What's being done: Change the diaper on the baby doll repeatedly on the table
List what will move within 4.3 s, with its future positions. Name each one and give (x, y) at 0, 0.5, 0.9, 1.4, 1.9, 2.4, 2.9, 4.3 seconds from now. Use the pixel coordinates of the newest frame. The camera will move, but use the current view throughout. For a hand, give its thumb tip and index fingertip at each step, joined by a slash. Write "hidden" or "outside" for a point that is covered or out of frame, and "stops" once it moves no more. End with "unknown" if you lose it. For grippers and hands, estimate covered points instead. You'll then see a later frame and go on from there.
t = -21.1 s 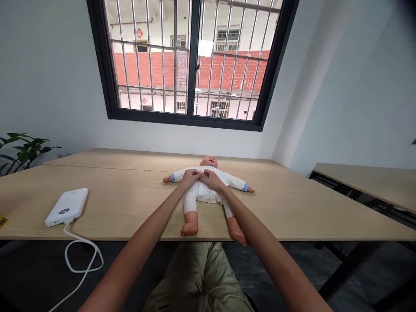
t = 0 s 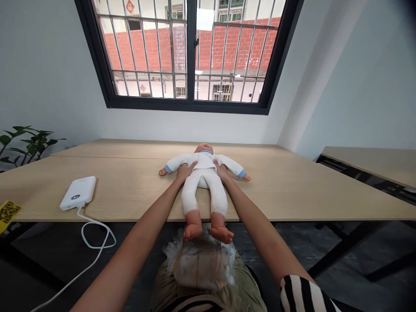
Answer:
right hand: (214, 159)/(211, 161) (216, 161)/(217, 167) (221, 166)/(224, 174) (223, 166)/(221, 165) unknown

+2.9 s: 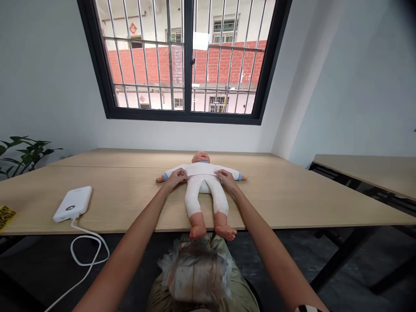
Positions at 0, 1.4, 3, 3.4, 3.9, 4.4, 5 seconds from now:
white printed diaper: (198, 276) (198, 276) (198, 276) (198, 276) (201, 271) (193, 273) (188, 295)
left hand: (190, 177)/(187, 175) (188, 171)/(187, 173) (186, 167)/(183, 173) (179, 254)/(170, 277) (189, 281)/(191, 264) (187, 273)/(190, 256) (194, 288)/(197, 268)
right hand: (216, 173)/(214, 174) (217, 172)/(216, 173) (221, 166)/(217, 171) (235, 273)/(243, 287) (210, 271)/(209, 259) (213, 278)/(209, 267) (202, 283)/(204, 274)

